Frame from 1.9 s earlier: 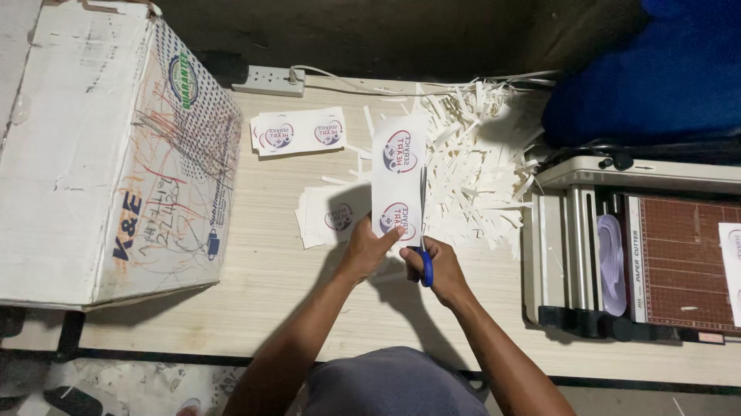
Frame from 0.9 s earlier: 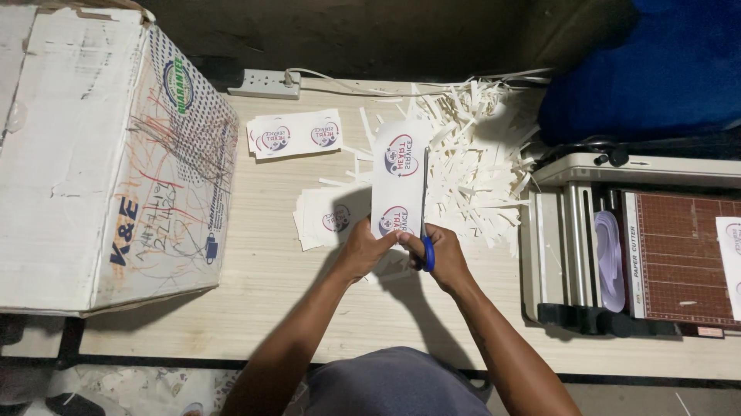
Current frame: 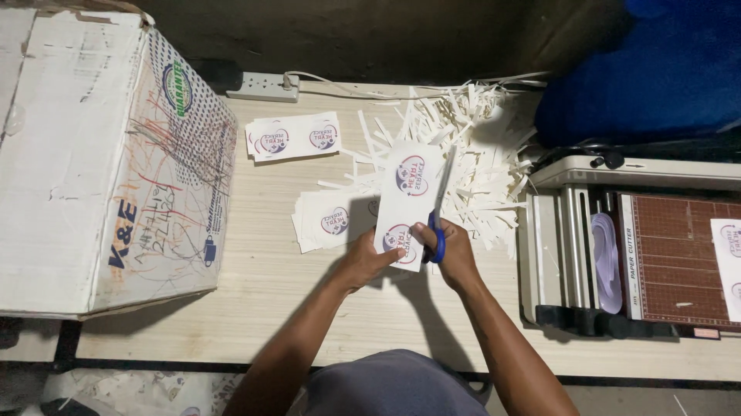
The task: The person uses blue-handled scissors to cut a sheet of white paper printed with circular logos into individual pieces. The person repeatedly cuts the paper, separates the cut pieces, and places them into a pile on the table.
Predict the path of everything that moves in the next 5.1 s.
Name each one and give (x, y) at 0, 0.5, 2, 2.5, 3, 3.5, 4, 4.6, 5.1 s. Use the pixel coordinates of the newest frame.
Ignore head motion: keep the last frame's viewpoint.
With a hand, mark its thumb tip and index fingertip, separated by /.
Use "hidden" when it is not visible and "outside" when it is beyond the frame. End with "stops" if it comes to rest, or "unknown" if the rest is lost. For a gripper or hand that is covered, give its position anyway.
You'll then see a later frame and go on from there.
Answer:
blue-handled scissors: (439, 208) (485, 193) (406, 252) (417, 240) (447, 224) (453, 210) (426, 233) (404, 253) (405, 250)
white paper strip with two logos: (409, 208) (405, 211) (343, 203) (361, 210) (368, 205) (414, 221) (381, 174) (373, 162) (379, 159)
left hand: (404, 252)/(402, 231) (351, 211)/(353, 199) (385, 207)/(381, 203) (399, 219)/(396, 212) (399, 239)/(397, 236) (408, 239)/(398, 226) (385, 217)/(383, 215) (383, 205)/(382, 203) (384, 205)/(381, 202)
right hand: (417, 225)/(415, 233) (455, 218)/(459, 219) (388, 273)/(397, 282) (398, 261)/(404, 268) (426, 240)/(422, 241) (424, 234)/(427, 238) (406, 256)/(409, 257) (387, 277)/(392, 281) (388, 273)/(395, 282)

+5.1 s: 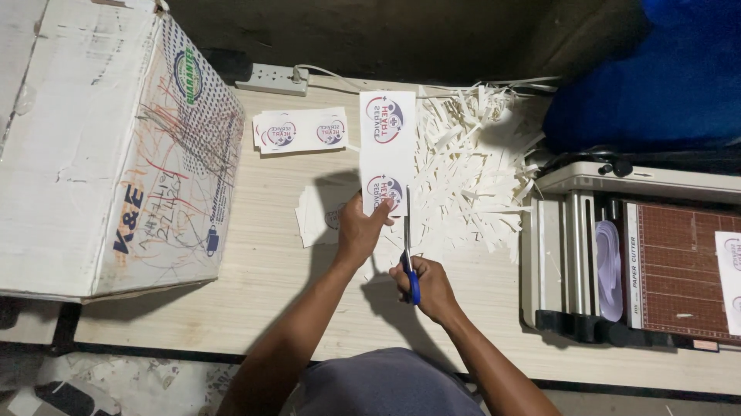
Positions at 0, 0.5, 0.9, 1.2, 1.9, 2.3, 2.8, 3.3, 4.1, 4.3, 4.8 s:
blue-handled scissors: (409, 247) (417, 239) (416, 237) (417, 236) (424, 229) (432, 217) (439, 213) (463, 206) (469, 218) (459, 221) (441, 227)
white paper strip with two logos: (387, 155) (399, 170) (397, 169) (397, 170) (401, 182) (408, 192) (416, 201) (417, 213) (399, 224) (362, 199) (297, 130)
left hand: (391, 201)/(387, 198) (400, 215)/(396, 212) (399, 214)/(396, 211) (401, 217)/(397, 212) (405, 227)/(402, 223) (408, 237)/(407, 228) (413, 245)/(412, 233) (410, 259)/(408, 247) (358, 229)/(360, 225) (327, 208)/(328, 203) (264, 143)/(262, 139)
right hand: (391, 269)/(398, 279) (397, 261)/(401, 268) (396, 260)/(403, 267) (396, 259)/(404, 268) (402, 246)/(407, 258) (408, 235)/(409, 242) (416, 229)/(413, 235) (440, 218)/(438, 227) (440, 236)/(442, 243) (435, 239)/(437, 242) (429, 248)/(447, 254)

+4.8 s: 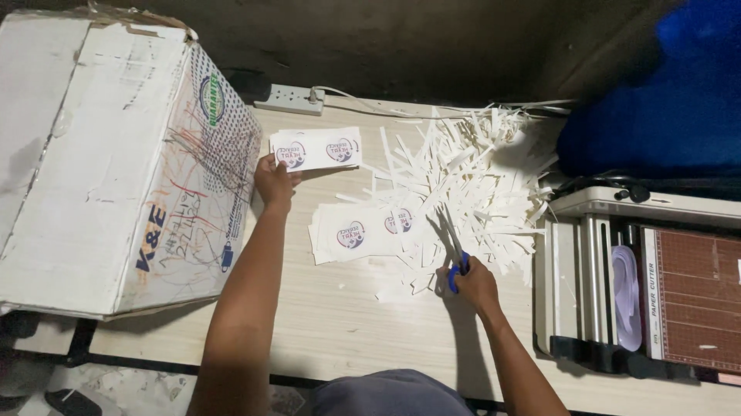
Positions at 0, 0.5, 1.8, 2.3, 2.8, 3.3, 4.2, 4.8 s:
blue-handled scissors: (455, 248) (460, 248) (454, 250) (455, 250) (479, 233) (475, 234) (420, 274) (422, 271)
white paper strip with two logos: (370, 229) (370, 229) (370, 229) (382, 232) (396, 232) (395, 241) (353, 219) (360, 221)
left hand: (283, 160)/(281, 156) (314, 202)/(310, 193) (345, 246)/(327, 244) (350, 233)/(346, 229) (346, 226)/(344, 221) (359, 257)/(374, 231) (400, 217)/(398, 212) (405, 221)/(404, 216)
right hand: (442, 269)/(461, 276) (448, 268)/(465, 274) (455, 274)/(464, 272) (446, 273)/(464, 275) (459, 243)/(454, 245) (445, 251)/(450, 255) (403, 298)/(406, 298) (403, 292)/(408, 300)

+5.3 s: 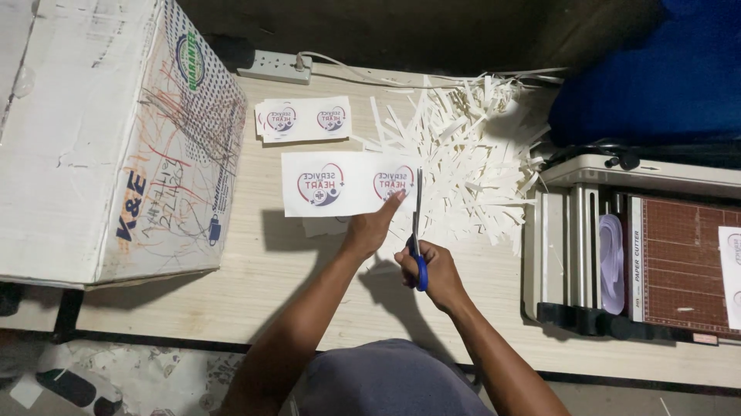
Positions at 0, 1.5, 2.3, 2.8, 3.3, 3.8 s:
blue-handled scissors: (417, 231) (490, 166) (438, 215) (405, 249) (409, 241) (420, 232)
white paper strip with two logos: (352, 183) (411, 205) (364, 208) (342, 184) (348, 185) (362, 194)
left hand: (401, 195)/(397, 190) (386, 229)/(389, 228) (407, 222)/(405, 217) (388, 190)/(384, 183) (395, 190)/(392, 185) (408, 206)/(403, 198)
right hand: (396, 254)/(403, 261) (456, 188)/(461, 181) (410, 232)/(411, 234) (388, 274)/(393, 274) (391, 263)/(398, 272) (400, 253)/(405, 260)

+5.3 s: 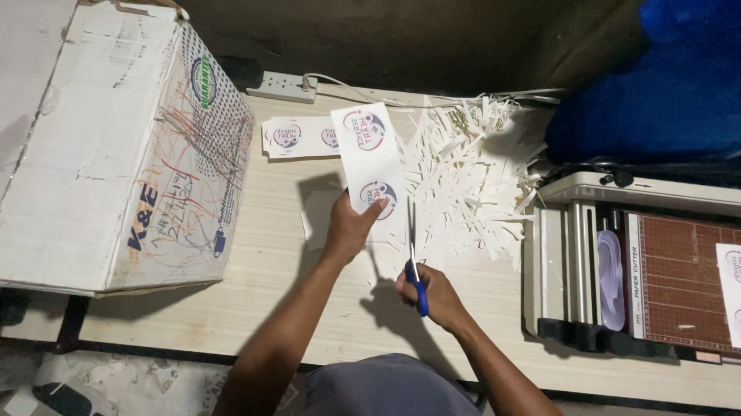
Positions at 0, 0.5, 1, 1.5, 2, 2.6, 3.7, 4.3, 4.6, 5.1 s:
blue-handled scissors: (413, 258) (411, 254) (412, 252) (416, 244) (415, 241) (424, 231) (432, 221) (436, 215) (477, 192) (485, 205)
white paper strip with two logos: (372, 165) (382, 160) (382, 159) (394, 171) (392, 170) (400, 182) (408, 194) (410, 204) (419, 228) (398, 217)
left hand: (384, 202)/(378, 190) (392, 201)/(387, 189) (394, 200)/(388, 190) (398, 210)/(391, 201) (400, 211)/(391, 202) (405, 223)/(398, 211) (408, 235)/(407, 225) (411, 243)/(409, 228) (407, 264)/(406, 247) (359, 196)/(361, 188)
right hand: (396, 283)/(401, 285) (396, 277)/(398, 281) (394, 273)/(404, 283) (396, 265)/(403, 274) (395, 263)/(404, 272) (403, 250)/(409, 258) (408, 234)/(408, 244) (412, 232)/(413, 241) (445, 207)/(444, 212) (452, 222)/(460, 217)

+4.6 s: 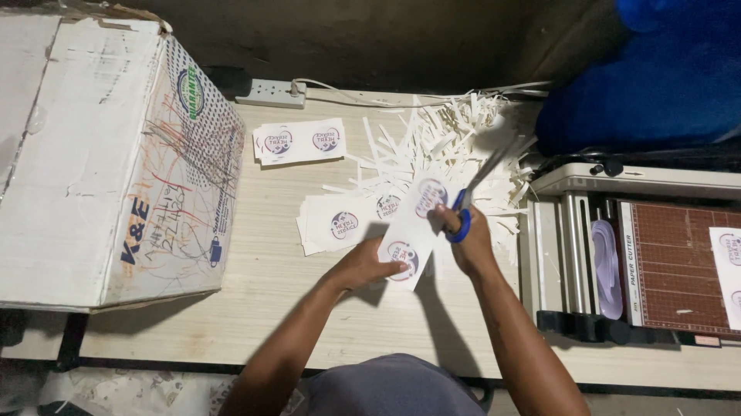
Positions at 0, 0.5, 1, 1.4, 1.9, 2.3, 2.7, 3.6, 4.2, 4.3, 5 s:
blue-handled scissors: (471, 191) (479, 203) (453, 211) (450, 211) (401, 260) (406, 257) (407, 256) (413, 248) (416, 245) (422, 238) (425, 231)
white paper strip with two logos: (415, 229) (394, 219) (408, 227) (396, 204) (367, 163) (374, 164) (376, 164) (390, 177) (394, 181) (400, 190) (401, 193)
left hand: (405, 266)/(403, 248) (353, 200)/(355, 192) (388, 207)/(390, 192) (404, 239)/(402, 227) (377, 202)/(371, 188) (381, 203)/(377, 190) (382, 202)/(377, 189) (394, 217)/(388, 204) (396, 219)/(393, 206) (401, 227)/(396, 212) (402, 231)/(399, 218)
right hand: (440, 207)/(439, 212) (447, 221)/(455, 216) (425, 231)/(429, 238) (421, 225)/(423, 230) (386, 287)/(392, 289) (389, 282)/(395, 285) (391, 279)/(398, 287) (395, 270)/(401, 277) (396, 266)/(404, 274) (402, 258)/(406, 266) (402, 250)/(408, 259)

